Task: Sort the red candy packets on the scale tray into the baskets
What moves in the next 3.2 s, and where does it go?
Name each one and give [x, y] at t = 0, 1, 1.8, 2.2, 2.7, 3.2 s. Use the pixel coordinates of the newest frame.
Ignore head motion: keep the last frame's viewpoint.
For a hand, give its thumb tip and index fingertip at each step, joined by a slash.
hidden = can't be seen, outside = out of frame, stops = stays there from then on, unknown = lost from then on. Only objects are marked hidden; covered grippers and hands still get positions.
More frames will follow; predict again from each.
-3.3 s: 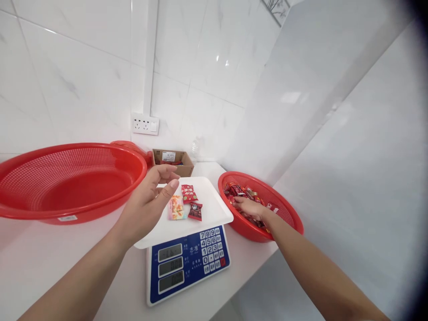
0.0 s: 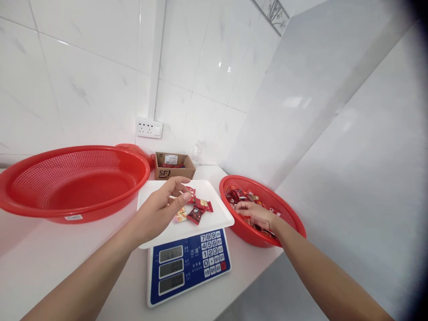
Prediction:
small bright red candy packet: hidden [189, 198] hidden hidden [189, 207] [189, 207]
maroon packet with white lettering: hidden [176, 185] [187, 201] [184, 202] [205, 181] [201, 199]
left hand: [189, 191]/[189, 184] [181, 184]/[180, 171] [189, 187]/[185, 197] [189, 190]/[180, 204] [170, 173]/[171, 186] [166, 169]/[171, 179]

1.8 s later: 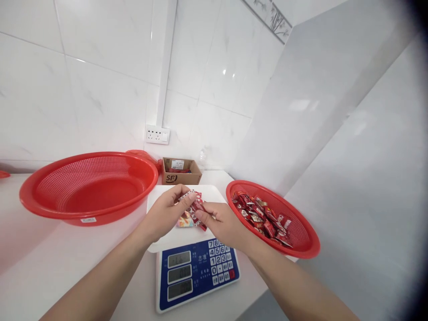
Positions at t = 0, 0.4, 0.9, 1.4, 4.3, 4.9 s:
maroon packet with white lettering: [195, 205] [194, 206] [212, 186] [208, 204] [219, 201] [219, 201]
left hand: [198, 191]/[193, 201] [198, 195]/[189, 208] [180, 178]/[180, 190] [176, 174]/[180, 184] [146, 194]/[143, 184] [200, 196]/[199, 192]
right hand: [191, 211]/[205, 223] [191, 214]/[194, 227] [208, 192]/[208, 198] [203, 201]/[203, 195] [262, 212]/[257, 192] [259, 203]/[249, 189]

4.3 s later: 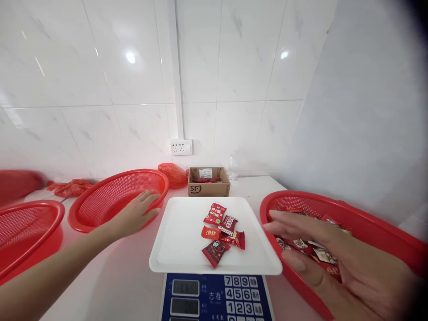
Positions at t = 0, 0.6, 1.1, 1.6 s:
left hand: [160, 207]/[162, 196] [220, 211]/[221, 206] [166, 194]/[167, 191] [244, 255]/[237, 215]
right hand: [288, 258]/[276, 220] [278, 241]/[267, 213] [281, 238]/[268, 209] [281, 240]/[265, 212]

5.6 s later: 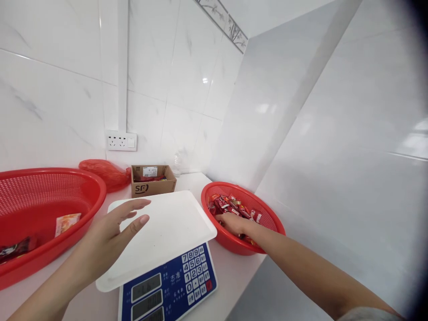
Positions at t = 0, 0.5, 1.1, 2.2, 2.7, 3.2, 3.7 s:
bunch of maroon candy packets: hidden [192, 201] [140, 205] [151, 245] [147, 238] [149, 228] [158, 240]
small maroon candy packet: hidden hidden [170, 215] [173, 221] [173, 221] [172, 228] hidden
left hand: [148, 213]/[147, 204] [160, 221]/[161, 207] [140, 203]/[145, 200] [138, 248]/[152, 247] [143, 244]/[154, 241] [144, 227]/[151, 232] [166, 221]/[163, 224]

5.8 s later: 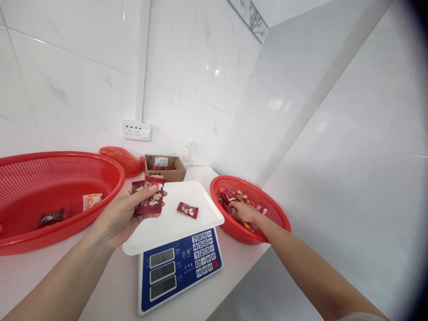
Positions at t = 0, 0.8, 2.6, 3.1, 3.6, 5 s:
bunch of maroon candy packets: [149, 197] [145, 194] [149, 198] [146, 197] [148, 197] [156, 212]
small maroon candy packet: hidden [196, 199] [195, 211] stops
left hand: [160, 187]/[157, 185] [155, 184]/[152, 182] [156, 185]/[154, 182] [154, 181]/[152, 179] [159, 183]/[153, 181] [171, 193]/[171, 191]

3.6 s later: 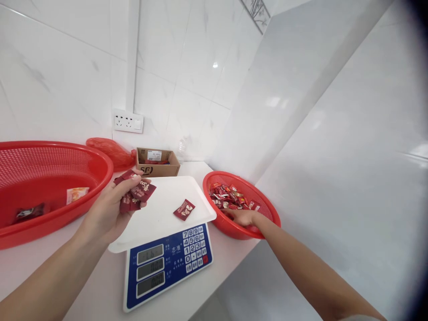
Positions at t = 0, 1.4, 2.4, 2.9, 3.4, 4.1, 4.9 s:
bunch of maroon candy packets: [134, 192] [143, 207] [129, 196] [129, 197] [137, 197] [121, 206] [131, 203]
large red packet with gold print: hidden [170, 189] [156, 176] [162, 174] [155, 176] [150, 178] [162, 173]
bunch of orange and dark red candies: hidden [181, 175] [182, 177] [190, 189] [189, 182] [188, 174] [187, 186]
left hand: [146, 177]/[140, 175] [159, 188]/[160, 186] [144, 174]/[140, 181] [140, 174]/[137, 178] [150, 182]/[153, 178] [136, 177]/[141, 166] [148, 177]/[150, 174]

